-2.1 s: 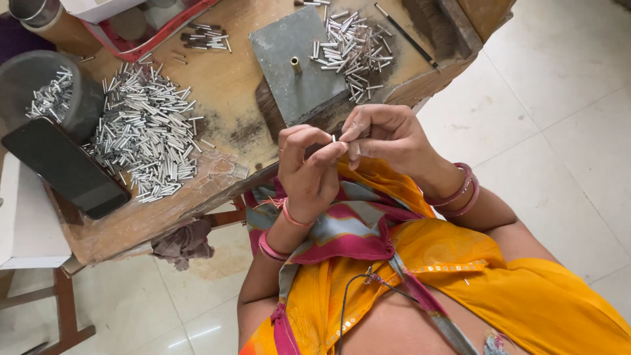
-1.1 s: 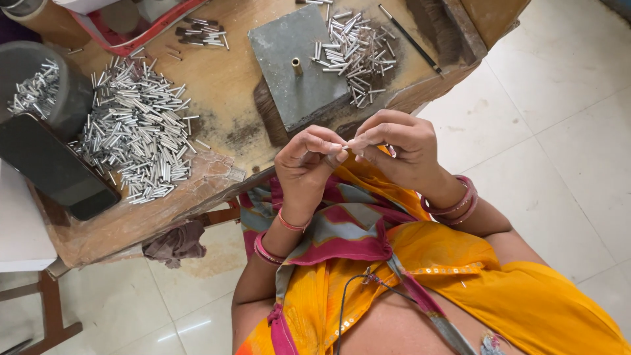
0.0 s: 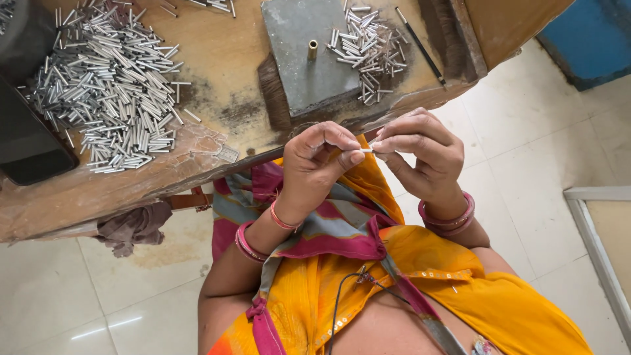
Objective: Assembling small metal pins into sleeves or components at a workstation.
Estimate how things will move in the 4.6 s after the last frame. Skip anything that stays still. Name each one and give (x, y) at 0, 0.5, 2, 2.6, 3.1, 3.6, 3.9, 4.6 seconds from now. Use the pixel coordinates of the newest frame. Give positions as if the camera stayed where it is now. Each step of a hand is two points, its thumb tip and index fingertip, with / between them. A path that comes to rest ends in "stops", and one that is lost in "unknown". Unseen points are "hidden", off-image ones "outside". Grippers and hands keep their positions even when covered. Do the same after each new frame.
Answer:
tuft of brown bristles: hidden hidden hidden hidden (285, 106) (301, 103) (335, 144) (332, 141)
left hand: (360, 155)/(352, 149) (363, 158)/(359, 161) (330, 125)/(278, 76) (285, 127)/(264, 81) (284, 114)/(281, 97) (293, 115)/(290, 92) (330, 148)/(333, 136) (331, 144)/(327, 144)
right hand: (373, 150)/(380, 142) (373, 154)/(382, 145) (392, 66)/(394, 48) (303, 109)/(299, 98) (293, 106)/(292, 96) (315, 105)/(317, 106) (341, 143)/(335, 145) (342, 143)/(340, 134)

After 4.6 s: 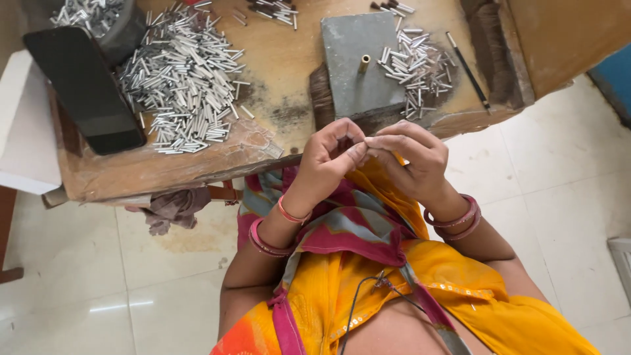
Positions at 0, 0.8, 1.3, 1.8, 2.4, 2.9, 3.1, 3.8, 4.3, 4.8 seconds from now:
small silver metal sleeve: hidden (354, 111) (384, 134) (388, 146) (396, 157) (397, 158) (396, 160) (398, 163) (400, 164) (400, 167)
tuft of brown bristles: (366, 144) (364, 129) (384, 140) (394, 148) hidden hidden hidden hidden hidden hidden
left hand: (364, 147)/(360, 147) (347, 113)/(348, 108) (382, 142)/(390, 134) (386, 159)/(400, 149) (392, 161)/(383, 158) (393, 164)/(386, 160) (391, 166)/(383, 161) (393, 165)/(386, 165) (394, 168)/(386, 164) (397, 170)/(384, 168)
right hand: (374, 147)/(374, 138) (376, 131)/(378, 127) (398, 135)/(392, 137) (408, 158)/(402, 149) (415, 162)/(410, 157) (405, 162)/(404, 151) (403, 167)/(405, 140) (407, 166)/(408, 156) (406, 164)/(414, 160) (407, 166)/(409, 164)

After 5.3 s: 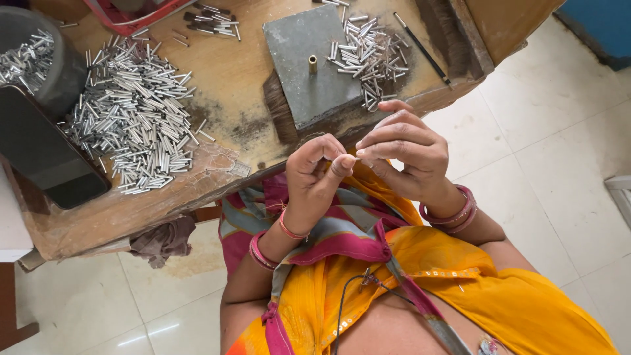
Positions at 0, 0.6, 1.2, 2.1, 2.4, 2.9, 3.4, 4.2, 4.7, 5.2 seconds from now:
small silver metal sleeve: (357, 159) (354, 159) (345, 140) hidden hidden hidden hidden hidden hidden hidden
tuft of brown bristles: hidden hidden hidden hidden (280, 112) (286, 113) (325, 154) (326, 159) (329, 150) (344, 140)
left hand: (353, 161)/(342, 166) (360, 167)/(349, 167) (339, 142)/(336, 148) (282, 146)/(258, 99) (271, 131)/(272, 109) (279, 118)/(276, 112) (322, 156)/(320, 152) (231, 122)/(227, 115) (271, 126)/(273, 121) (336, 143)/(339, 132)
right hand: (363, 155)/(363, 153) (368, 166)/(363, 159) (344, 141)/(344, 131) (288, 119)/(283, 108) (290, 119)/(287, 109) (297, 115)/(298, 106) (335, 153)/(329, 155) (333, 158)/(335, 152) (334, 148)/(338, 143) (355, 128)/(349, 131)

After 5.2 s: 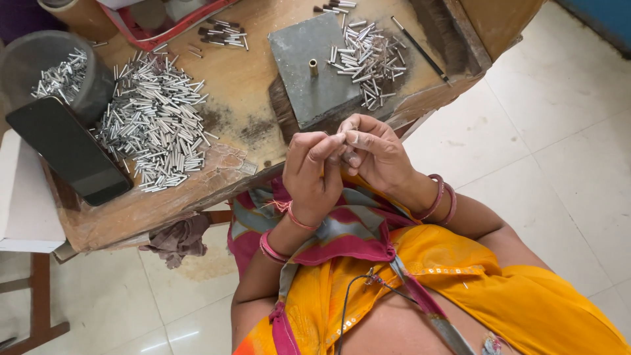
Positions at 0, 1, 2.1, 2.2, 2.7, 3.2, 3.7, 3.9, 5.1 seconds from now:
small silver metal sleeve: (342, 139) (349, 150) (356, 152) (357, 152) (360, 157) (362, 161) (360, 158) (360, 157) (337, 141)
left hand: (335, 144)/(336, 134) (343, 157)/(333, 154) (351, 157)/(341, 155) (352, 157)/(343, 154) (354, 160)/(348, 161) (359, 165)/(350, 162) (358, 162)/(349, 163) (358, 162)/(346, 160) (282, 131)/(279, 127)
right hand: (355, 131)/(350, 134) (378, 152)/(372, 147) (366, 152)/(364, 133) (369, 154)/(367, 147) (367, 157)/(365, 149) (366, 160)/(370, 153) (364, 163)/(364, 154) (365, 157)/(365, 149) (341, 141)/(340, 136)

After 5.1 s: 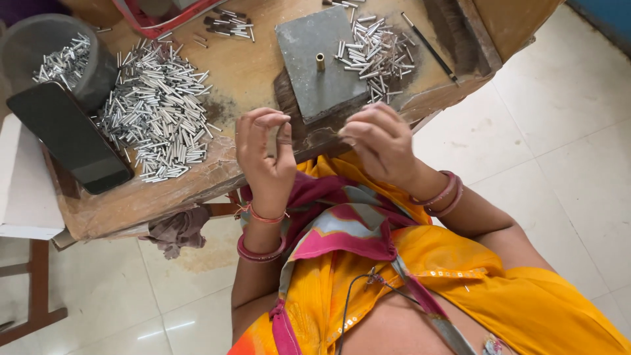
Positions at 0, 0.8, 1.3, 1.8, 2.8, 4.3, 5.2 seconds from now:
small silver metal sleeve: (342, 135) (365, 72) hidden hidden hidden hidden hidden
tuft of brown bristles: hidden hidden hidden hidden (284, 110) (331, 140) (328, 145)
left hand: (287, 124)/(285, 119) (275, 84)/(269, 72) (267, 64)/(267, 63) (237, 66)/(263, 51) (284, 116)/(279, 108) (322, 150)/(326, 128) (322, 145)/(319, 146)
right hand: (347, 135)/(346, 131) (372, 70)/(374, 69) (293, 136)/(287, 127) (287, 115)/(283, 109) (291, 114)/(289, 105) (341, 143)/(338, 138) (337, 143)/(335, 136)

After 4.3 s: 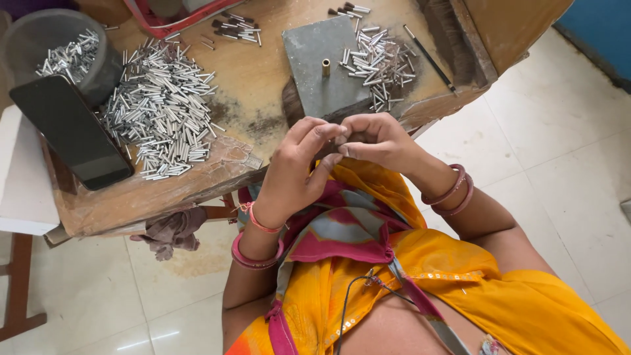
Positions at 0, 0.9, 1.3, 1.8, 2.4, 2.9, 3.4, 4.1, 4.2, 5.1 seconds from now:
small silver metal sleeve: (218, 127) (218, 127) (269, 131) (342, 136) (362, 152) (367, 160) (375, 165) (373, 166) (374, 166) (380, 175)
tuft of brown bristles: (338, 144) (335, 149) (341, 141) (342, 140) (363, 155) hidden hidden hidden hidden hidden
left hand: (330, 153)/(337, 131) (329, 149)/(326, 149) (216, 131)/(214, 126) (330, 135)/(336, 128) (355, 159)/(361, 149) (366, 169)/(374, 165) (369, 169)/(361, 167) (370, 172)/(363, 170) (372, 174)/(365, 172) (371, 174)/(368, 177)
right hand: (346, 148)/(343, 142) (344, 147)/(343, 140) (349, 139)/(351, 134) (352, 138)/(352, 138) (372, 148)/(366, 147) (386, 169)/(382, 161) (396, 167)/(389, 162) (384, 168)/(382, 163) (382, 170)/(380, 161) (388, 175)/(388, 167)

